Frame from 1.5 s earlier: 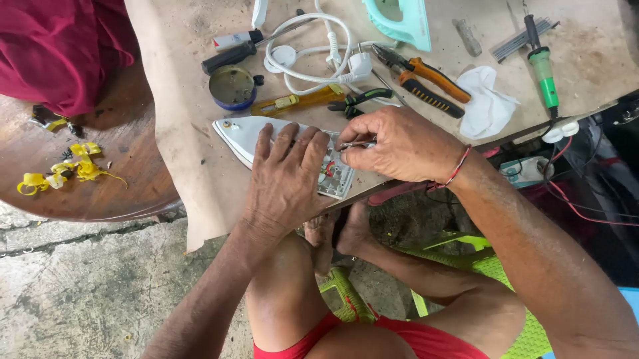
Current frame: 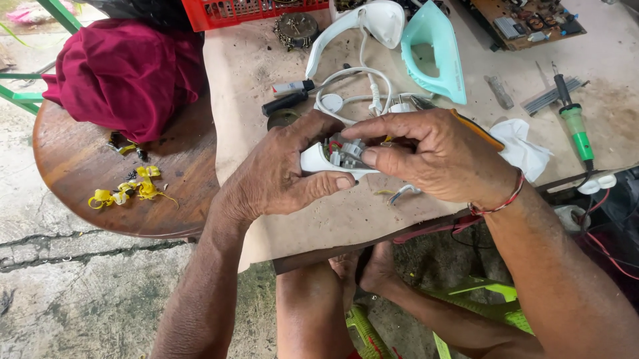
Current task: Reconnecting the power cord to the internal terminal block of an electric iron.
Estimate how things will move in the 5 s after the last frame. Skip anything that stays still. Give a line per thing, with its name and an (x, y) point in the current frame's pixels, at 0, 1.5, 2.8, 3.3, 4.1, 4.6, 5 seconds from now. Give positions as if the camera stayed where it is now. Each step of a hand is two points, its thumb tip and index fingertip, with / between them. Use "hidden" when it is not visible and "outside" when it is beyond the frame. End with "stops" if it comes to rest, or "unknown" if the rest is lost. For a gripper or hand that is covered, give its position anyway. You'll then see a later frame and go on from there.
white electric iron body: (334, 158) (329, 190) (327, 163) (328, 169) (336, 183) (337, 181) (338, 178)
small white terminal block: (351, 152) (340, 184) (340, 149) (340, 156) (352, 183) (353, 181) (353, 176)
small thin metal screwdriver: (384, 145) (391, 193) (383, 148) (386, 155) (394, 179) (394, 173) (395, 164)
left hand: (349, 180)/(348, 130) (333, 223)/(335, 161) (332, 189)/(332, 135) (332, 196)/(331, 140) (343, 211)/(338, 155) (344, 206)/(338, 152) (345, 204)/(340, 151)
right hand: (365, 155)/(343, 137) (357, 189)/(345, 164) (356, 142)/(336, 133) (356, 154)/(337, 135) (363, 178)/(340, 166) (367, 175)/(342, 165) (367, 170)/(343, 161)

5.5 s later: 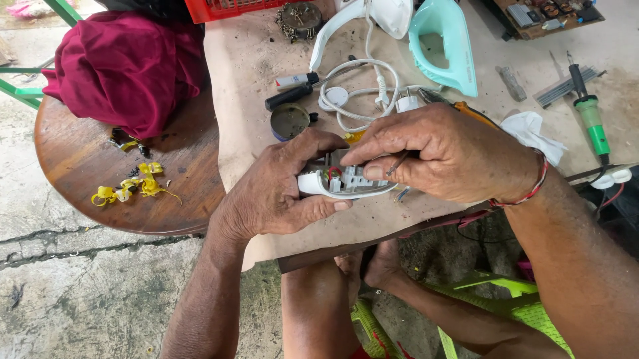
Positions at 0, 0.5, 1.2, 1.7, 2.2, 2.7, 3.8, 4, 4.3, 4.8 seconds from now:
white electric iron body: (339, 176) (331, 196) (333, 191) (347, 179) (348, 175) (349, 184) (338, 195) (338, 196) (333, 197) (337, 200)
small white terminal block: (354, 177) (356, 209) (360, 197) (363, 178) (364, 175) (367, 186) (365, 209) (365, 210) (364, 212) (367, 219)
small thin metal screwdriver: (397, 164) (393, 199) (395, 182) hidden hidden hidden hidden hidden (394, 215) (405, 225)
left hand: (347, 204)/(341, 149) (347, 222)/(344, 171) (353, 220)/(344, 162) (361, 207)/(346, 130) (361, 204)/(346, 134) (363, 213)/(351, 144) (361, 227)/(351, 171) (362, 227)/(351, 174) (360, 227)/(349, 174) (364, 232)/(359, 180)
right hand: (369, 169)/(341, 161) (372, 205)/(342, 195) (370, 186)/(350, 181) (369, 169)/(351, 162) (368, 166)/(355, 163) (381, 170)/(353, 173) (369, 199)/(350, 197) (371, 199)/(351, 197) (383, 201)/(354, 199) (384, 220)/(358, 208)

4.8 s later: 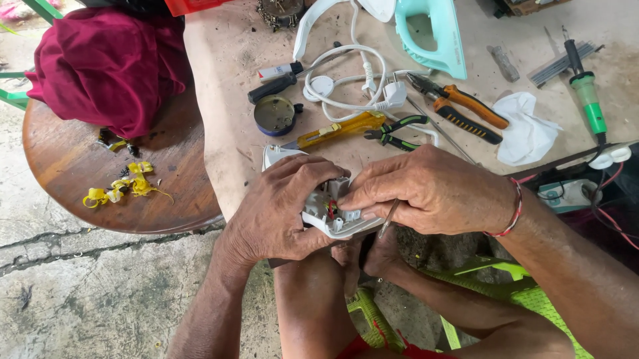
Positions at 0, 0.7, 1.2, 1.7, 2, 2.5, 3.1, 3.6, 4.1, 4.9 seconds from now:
white electric iron body: (321, 194) (319, 178) (327, 186) (329, 174) (321, 173) stops
small white terminal block: (350, 213) (325, 182) (370, 200) (380, 189) (380, 189) hidden hidden (373, 185) stops
small thin metal screwdriver: (388, 217) (366, 174) (399, 173) (420, 172) (424, 159) (432, 138) (437, 164) (428, 174) (420, 181) (413, 184)
left hand: (345, 227)/(339, 173) (322, 207)/(310, 145) (363, 222)/(350, 167) (378, 210)/(363, 156) (397, 222)/(362, 160) (381, 201)/(371, 159) (384, 186)/(383, 166) (383, 189)/(388, 169) stops
right hand: (368, 214)/(340, 203) (354, 176)/(307, 167) (389, 200)/(358, 193) (416, 178)/(406, 166) (422, 139)/(415, 125) (425, 141)/(417, 126) (432, 163)/(430, 145) (428, 171)/(430, 165) (414, 180)/(417, 173) (404, 186)/(403, 178)

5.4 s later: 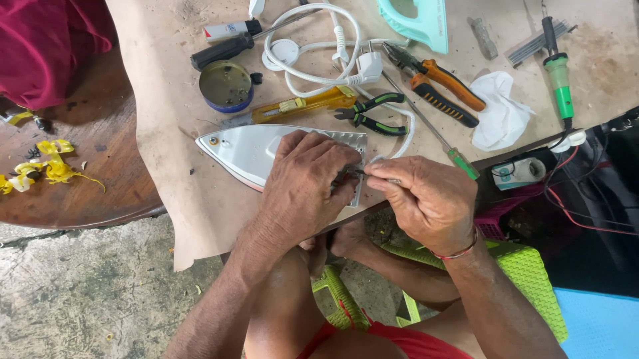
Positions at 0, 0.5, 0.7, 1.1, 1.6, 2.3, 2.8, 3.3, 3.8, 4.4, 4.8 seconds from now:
small thin metal screwdriver: (381, 177) (355, 172) (363, 173) (360, 174) (368, 175) (402, 168) (371, 168) stops
right hand: (377, 176)/(374, 171) (376, 181)/(365, 180) (375, 183)/(372, 180) (382, 179)/(370, 169) (387, 179)/(382, 168) (408, 169)/(404, 151) (383, 174)/(378, 156) (396, 169)/(383, 159) (377, 176)/(375, 167) (374, 176)/(367, 172) (377, 174)/(360, 173)

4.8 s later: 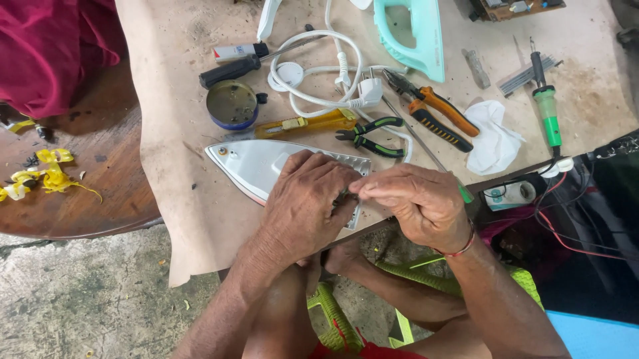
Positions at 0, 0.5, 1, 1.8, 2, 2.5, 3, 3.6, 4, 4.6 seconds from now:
small thin metal screwdriver: (377, 188) (377, 188) (369, 185) (378, 184) (390, 186) (405, 198) (390, 193) (379, 194) (365, 188) (364, 184)
left hand: (354, 196)/(354, 187) (354, 196)/(357, 182) (354, 195)/(354, 181) (357, 193)/(356, 179) (358, 195)/(357, 179) (359, 189)/(365, 178) (360, 194)/(363, 177) (360, 193)/(363, 177) (359, 191)/(362, 177) (354, 182)/(357, 178)
right hand: (381, 194)/(365, 193) (387, 191)/(383, 183) (376, 193)/(374, 183) (393, 187)/(385, 175) (387, 188)/(378, 167) (407, 201)/(411, 186) (391, 193)/(396, 176) (380, 190)/(378, 181) (373, 192)/(369, 182) (385, 187)/(374, 176)

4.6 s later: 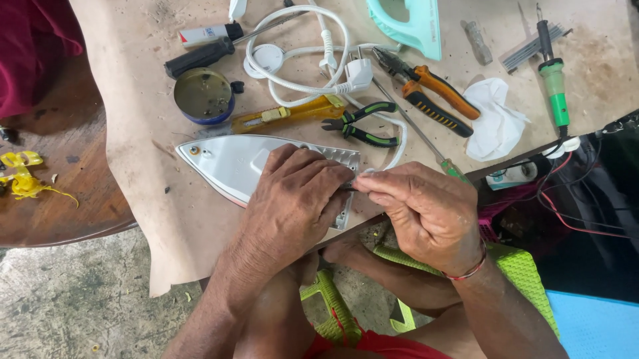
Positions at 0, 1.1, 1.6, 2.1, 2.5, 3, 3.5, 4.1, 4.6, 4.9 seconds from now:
small white terminal block: hidden hidden hidden hidden (343, 183) (368, 183) (414, 260) (456, 292) (472, 305) (432, 264)
small thin metal screwdriver: (350, 188) (347, 188) (359, 183) (372, 177) (378, 181) (410, 172) (440, 214) (536, 279) (557, 268) (501, 247)
left hand: (342, 183)/(345, 178) (342, 185)/(346, 176) (343, 179)/(342, 178) (348, 184)/(343, 178) (345, 192)/(342, 167) (350, 201)/(348, 170) (410, 273)/(430, 242) (467, 349)/(464, 302) (467, 352)/(467, 294) (433, 326)/(445, 281)
right hand: (375, 191)/(362, 179) (356, 203)/(356, 188) (366, 191)/(359, 182) (395, 191)/(371, 191) (354, 179)/(344, 158) (378, 173)/(371, 166) (419, 241)/(413, 219) (468, 282)/(442, 250) (491, 276)/(464, 264) (454, 273)/(444, 248)

